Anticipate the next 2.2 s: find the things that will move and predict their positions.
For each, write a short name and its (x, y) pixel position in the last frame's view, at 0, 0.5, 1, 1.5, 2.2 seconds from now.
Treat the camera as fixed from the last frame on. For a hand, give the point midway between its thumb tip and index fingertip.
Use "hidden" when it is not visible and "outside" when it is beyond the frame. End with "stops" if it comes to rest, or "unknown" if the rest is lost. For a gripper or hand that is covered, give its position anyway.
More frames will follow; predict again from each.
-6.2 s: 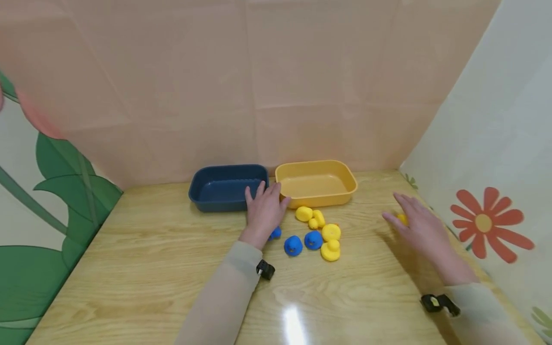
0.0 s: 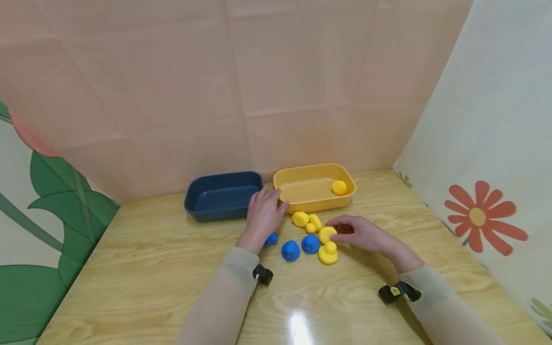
yellow rubber duck: (327, 235) (329, 235) (333, 228) (336, 203) (333, 185)
right hand: (339, 233) (341, 234) (346, 227) (349, 203) (346, 185)

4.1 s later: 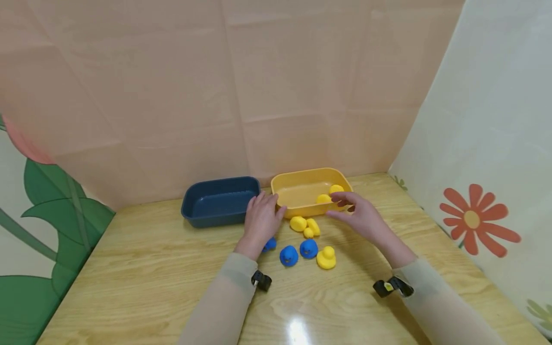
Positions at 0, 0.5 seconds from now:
right hand: (340, 205) (338, 226)

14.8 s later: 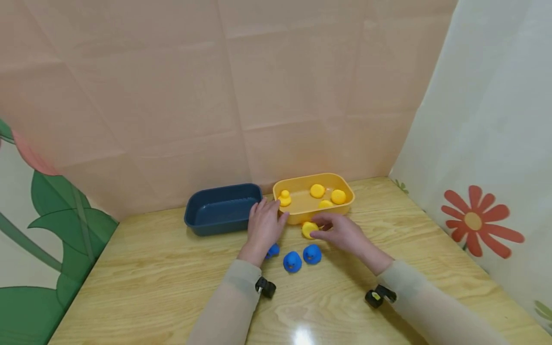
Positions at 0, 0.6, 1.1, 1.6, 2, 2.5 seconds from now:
yellow rubber duck: (309, 230) (310, 231) (311, 233) (316, 215) (317, 203) (315, 197)
right hand: (321, 227) (320, 230) (323, 231) (328, 215) (329, 202) (327, 196)

